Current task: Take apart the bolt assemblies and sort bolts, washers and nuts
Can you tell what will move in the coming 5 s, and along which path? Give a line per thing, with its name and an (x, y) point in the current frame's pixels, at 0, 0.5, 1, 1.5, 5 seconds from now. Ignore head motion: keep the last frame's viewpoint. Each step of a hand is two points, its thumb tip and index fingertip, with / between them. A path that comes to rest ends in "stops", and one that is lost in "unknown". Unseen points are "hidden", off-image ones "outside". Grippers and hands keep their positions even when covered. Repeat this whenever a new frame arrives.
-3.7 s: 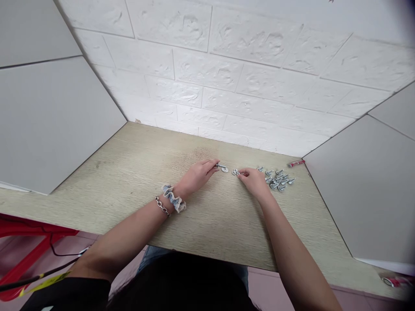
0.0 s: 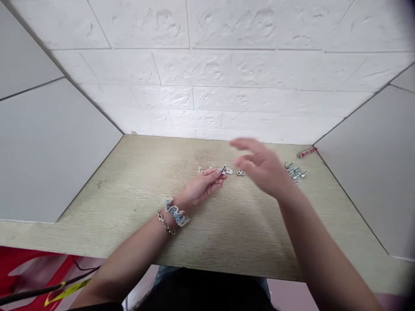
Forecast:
silver bolt: (223, 169) (227, 178) (225, 180) (220, 172) (217, 168)
flat silver washer: (220, 174) (224, 182) (225, 182) (230, 168) (229, 170)
left hand: (222, 173)/(225, 174) (227, 179)/(227, 185) (226, 183)/(225, 188) (220, 175)/(221, 177) unknown

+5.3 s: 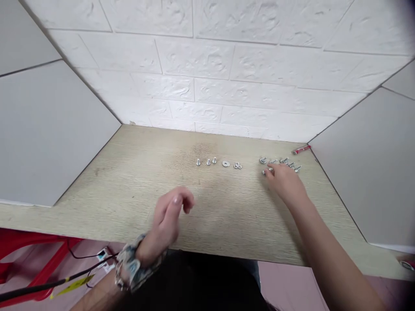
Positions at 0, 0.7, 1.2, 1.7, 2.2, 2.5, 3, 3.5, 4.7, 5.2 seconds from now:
silver bolt: (266, 172) (219, 159) (221, 164) stops
small silver hex nut: (252, 168) (220, 159) (222, 164) (221, 164) (222, 163) (223, 164) (223, 167) stops
flat silver washer: (265, 173) (218, 159) (220, 164) (220, 164) (220, 162) (221, 165) stops
left hand: (179, 195)/(192, 208) (223, 163)/(225, 157) (223, 169)/(225, 169) (223, 168)/(226, 166) (220, 161)/(225, 163) (223, 168)/(227, 163) (223, 170)/(228, 168) (221, 169)/(226, 163) stops
right hand: (267, 169)/(266, 168) (221, 156)/(220, 159) (221, 158)/(221, 170) (221, 162)/(220, 166) (222, 163)/(223, 162) (224, 159)/(224, 173) (223, 161)/(223, 175) (221, 163)/(221, 171) (226, 160)/(223, 172) (225, 158)/(227, 174)

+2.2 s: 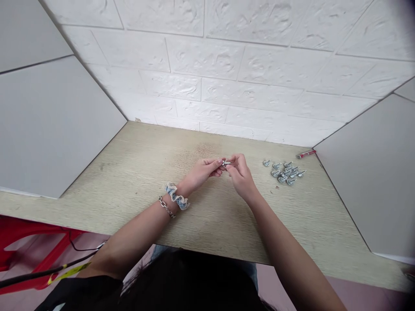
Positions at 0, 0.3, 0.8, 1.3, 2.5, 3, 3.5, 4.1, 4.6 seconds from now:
left hand: (225, 162)/(229, 164) (228, 169)/(231, 164) (228, 170)/(232, 169) (225, 170)/(230, 164) stops
right hand: (226, 164)/(228, 163) (229, 160)/(228, 174) (227, 162)/(227, 176) (226, 164)/(225, 171) (230, 161)/(226, 172) (230, 159)/(231, 175) (227, 162)/(229, 173) (227, 167)/(230, 163) (227, 165)/(228, 170)

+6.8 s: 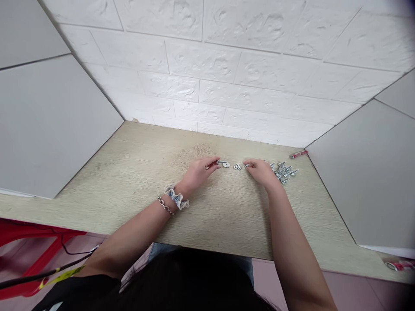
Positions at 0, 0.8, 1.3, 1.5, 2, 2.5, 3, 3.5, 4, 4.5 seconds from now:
right hand: (250, 169)/(243, 165) (244, 168)/(241, 165) (245, 168)/(240, 165) (245, 167)/(240, 165) (245, 164)/(240, 166) (239, 171)/(239, 165) (237, 170)/(239, 163) stops

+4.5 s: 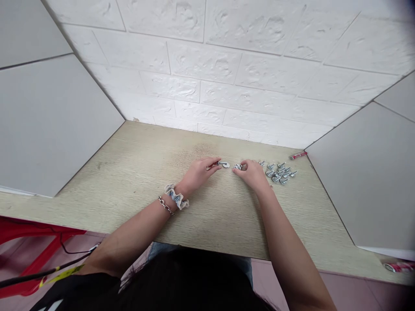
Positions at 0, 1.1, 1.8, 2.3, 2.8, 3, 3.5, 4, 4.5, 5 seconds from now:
silver bolt: (222, 163) (218, 166) (219, 164) (200, 149) (199, 152) (198, 154) stops
silver bolt with washer and nut: (261, 162) (261, 162) (261, 162) (261, 162) (261, 163) (261, 163) (261, 164) (229, 161) (222, 164) (222, 167)
left hand: (221, 168)/(222, 160) (222, 171)/(224, 164) (218, 167)/(221, 162) (199, 147)/(202, 146) (200, 153)/(199, 154) (198, 157)/(198, 157) (193, 156)/(198, 153) (221, 166)/(222, 154) (221, 168)/(223, 161) (222, 171)/(226, 166)
right hand: (234, 169)/(240, 165) (222, 167)/(218, 170) (227, 163)/(226, 162) (225, 164)/(226, 166) (238, 159)/(238, 158) (264, 159)/(259, 157) (265, 162)/(262, 162) (233, 159)/(234, 159) (227, 161)/(225, 165) (224, 163)/(224, 174)

